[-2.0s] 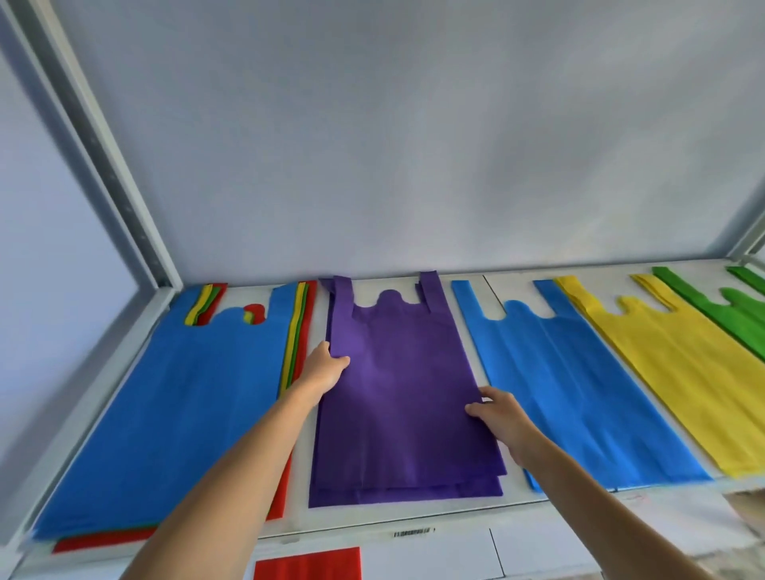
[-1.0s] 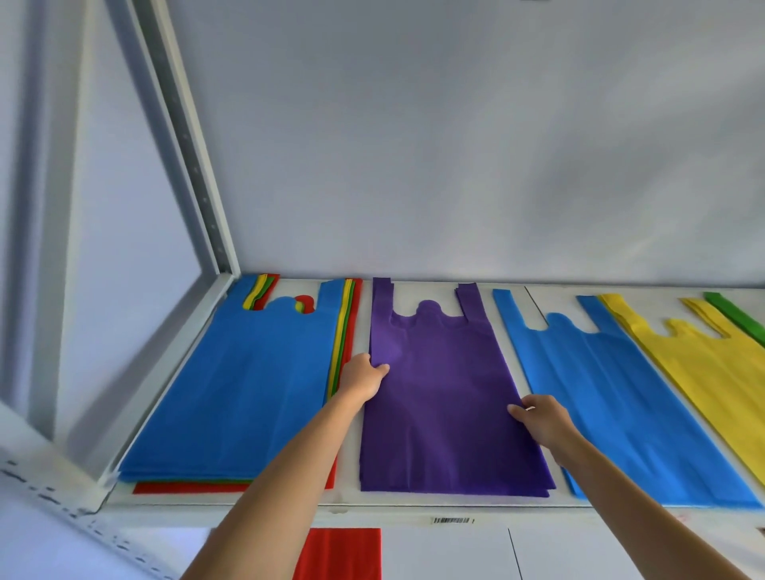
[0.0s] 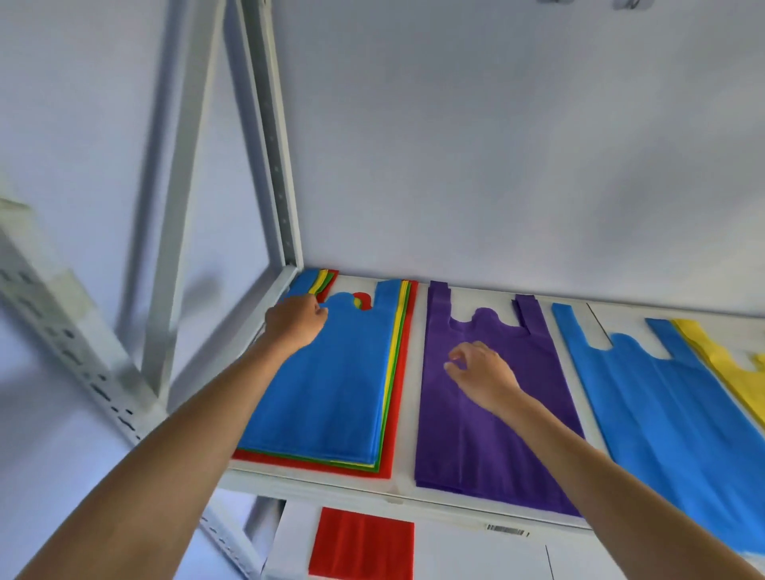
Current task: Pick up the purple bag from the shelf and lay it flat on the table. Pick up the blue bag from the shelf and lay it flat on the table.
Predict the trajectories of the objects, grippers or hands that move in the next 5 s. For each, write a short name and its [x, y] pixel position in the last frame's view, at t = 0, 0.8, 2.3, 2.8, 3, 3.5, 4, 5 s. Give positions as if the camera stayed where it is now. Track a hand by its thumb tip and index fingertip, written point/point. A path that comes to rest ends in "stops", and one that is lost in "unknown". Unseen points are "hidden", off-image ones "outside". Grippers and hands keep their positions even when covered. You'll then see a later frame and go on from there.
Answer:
blue bag: [329, 377] [317, 370] [318, 376] [338, 354] [354, 371] [448, 334] [705, 229] [630, 434]
left hand: [318, 305]/[311, 317] [279, 354]/[263, 356] [280, 343]/[268, 352] [287, 328]/[271, 351] [314, 348]/[306, 373] [398, 271]/[406, 279] [663, 167]/[679, 152] [592, 378]/[583, 369]
right hand: [447, 359]/[450, 353] [374, 375]/[378, 363] [349, 388]/[356, 391] [381, 355]/[372, 326] [397, 366]/[385, 338] [545, 333]/[535, 341] outside outside

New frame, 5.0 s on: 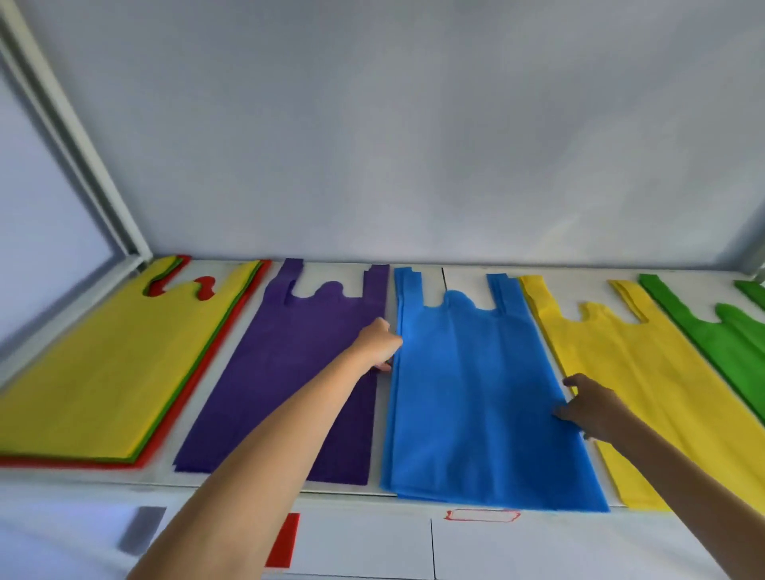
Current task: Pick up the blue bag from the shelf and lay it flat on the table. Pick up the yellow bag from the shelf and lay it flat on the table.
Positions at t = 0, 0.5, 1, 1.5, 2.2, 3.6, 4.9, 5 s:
blue bag: [476, 392] [480, 371] stops
yellow bag: [126, 365] [126, 365] [119, 366] [130, 371] [134, 373] [188, 306] [317, 358] [301, 345]
left hand: [396, 342]/[397, 334] [127, 283]/[138, 294] [102, 337]/[77, 356] [106, 337]/[113, 319] [126, 338]/[120, 323] [148, 223]/[150, 226] [297, 328]/[295, 334] [292, 318]/[291, 329]
right hand: [553, 410]/[565, 389] [277, 306]/[289, 311] [170, 360]/[198, 358] [166, 357]/[188, 342] [158, 363]/[186, 352] [255, 283]/[266, 270] [331, 299]/[330, 305] [311, 286]/[296, 284]

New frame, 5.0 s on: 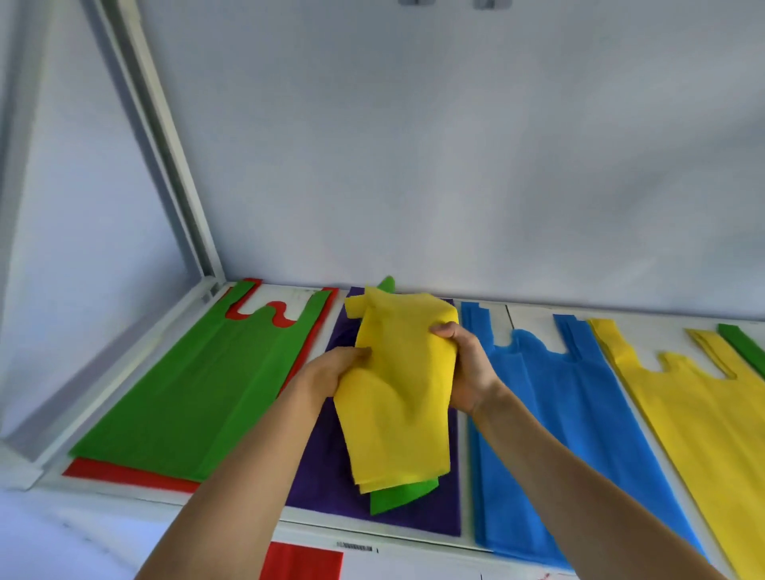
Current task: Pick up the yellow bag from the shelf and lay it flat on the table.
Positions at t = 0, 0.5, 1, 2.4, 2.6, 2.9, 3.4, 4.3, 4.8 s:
yellow bag: [398, 385] [293, 322] [224, 397] [340, 269] [426, 300] [578, 349] [739, 321] [743, 472] [580, 335]
left hand: [375, 353]/[368, 362] [239, 254]/[247, 255] [184, 337]/[172, 325] unknown
right hand: [432, 334]/[400, 325] [345, 283]/[343, 280] [278, 397]/[292, 385] [356, 309]/[325, 325] [498, 347]/[467, 344] [726, 377]/[726, 372] outside outside [541, 353]/[530, 335]

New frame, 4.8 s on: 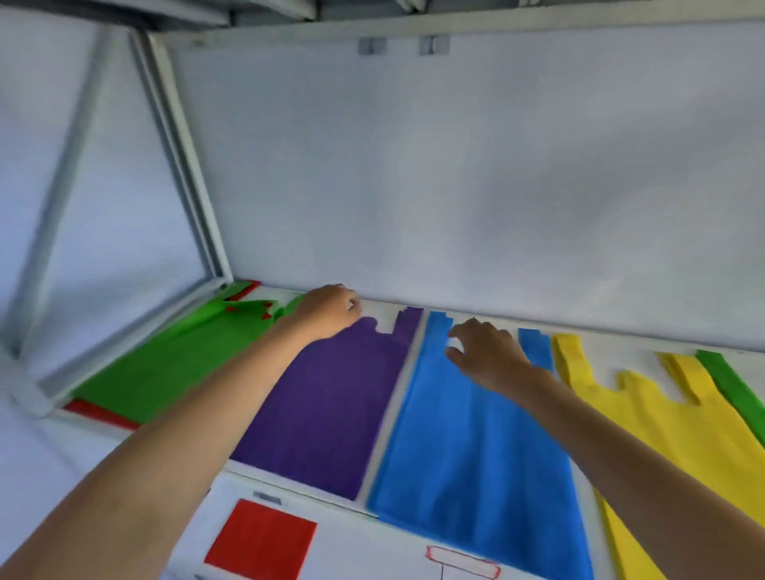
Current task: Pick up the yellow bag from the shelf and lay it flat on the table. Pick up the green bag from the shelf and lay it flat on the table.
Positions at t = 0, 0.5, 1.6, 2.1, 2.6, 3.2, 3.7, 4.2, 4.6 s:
green bag: [185, 359] [185, 359] [188, 370] [187, 366] [169, 367] [171, 368] [157, 347] [188, 317] [351, 328]
left hand: [358, 304]/[357, 311] [160, 327]/[157, 325] [180, 339]/[168, 335] [170, 338]/[170, 342] [158, 325]/[151, 331] [160, 343]/[157, 334] [156, 339]/[147, 346] [194, 314]/[190, 327] [319, 263]/[325, 274]
right hand: [448, 344]/[450, 331] [233, 354]/[256, 349] [231, 374]/[246, 360] [238, 372]/[256, 354] [219, 373]/[236, 365] [212, 373]/[229, 361] [200, 356]/[197, 345] [249, 314]/[239, 299] [428, 323]/[417, 302]

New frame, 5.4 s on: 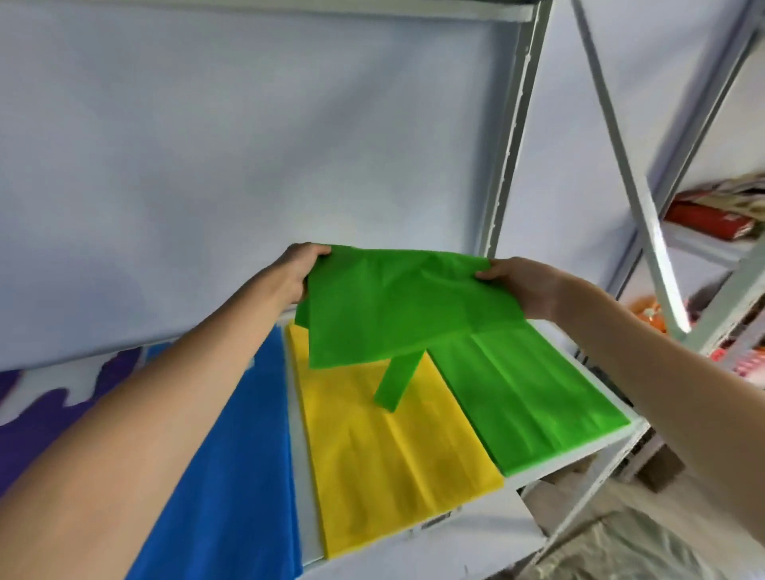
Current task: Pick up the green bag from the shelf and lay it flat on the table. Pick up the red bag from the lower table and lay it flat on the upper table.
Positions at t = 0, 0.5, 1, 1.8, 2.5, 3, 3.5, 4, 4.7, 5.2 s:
green bag: [404, 303] [461, 263] [484, 384] [429, 307] stops
left hand: [333, 254]/[339, 259] [421, 225]/[417, 210] [461, 369]/[445, 360] [397, 383]/[385, 372] outside outside outside outside outside unknown
right hand: [478, 281]/[458, 279] [567, 252]/[552, 227] [582, 372]/[565, 352] [468, 390]/[460, 364] outside outside outside outside outside unknown

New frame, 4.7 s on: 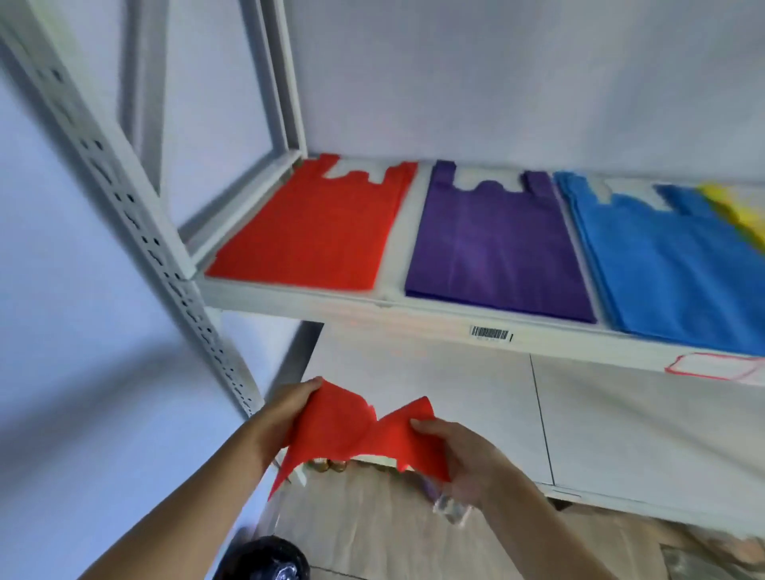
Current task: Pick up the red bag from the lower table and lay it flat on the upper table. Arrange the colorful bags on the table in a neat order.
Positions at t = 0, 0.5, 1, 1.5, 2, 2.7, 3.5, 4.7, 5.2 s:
purple bag: [494, 243] [494, 243] [494, 243] [494, 243] [494, 243] [494, 243] [494, 243] [485, 264] [487, 266]
red bag: [359, 433] [303, 95] [318, 86] [318, 227] [319, 227] [335, 228] [328, 219] stops
left hand: [326, 383]/[327, 398] [225, 18]/[238, 22] [259, 56]/[263, 62] [274, 206]/[267, 207] [286, 207]/[270, 205] [300, 204]/[280, 214] [292, 199]/[268, 185] [441, 217]/[424, 223] [436, 212]/[415, 225]
right hand: [404, 431]/[398, 433] [458, 19]/[439, 23] [386, 119]/[383, 127] [363, 254]/[385, 249] [380, 229]/[386, 238] [400, 231]/[404, 233] [434, 220]/[432, 206] [557, 244]/[563, 249] [560, 252]/[561, 252]

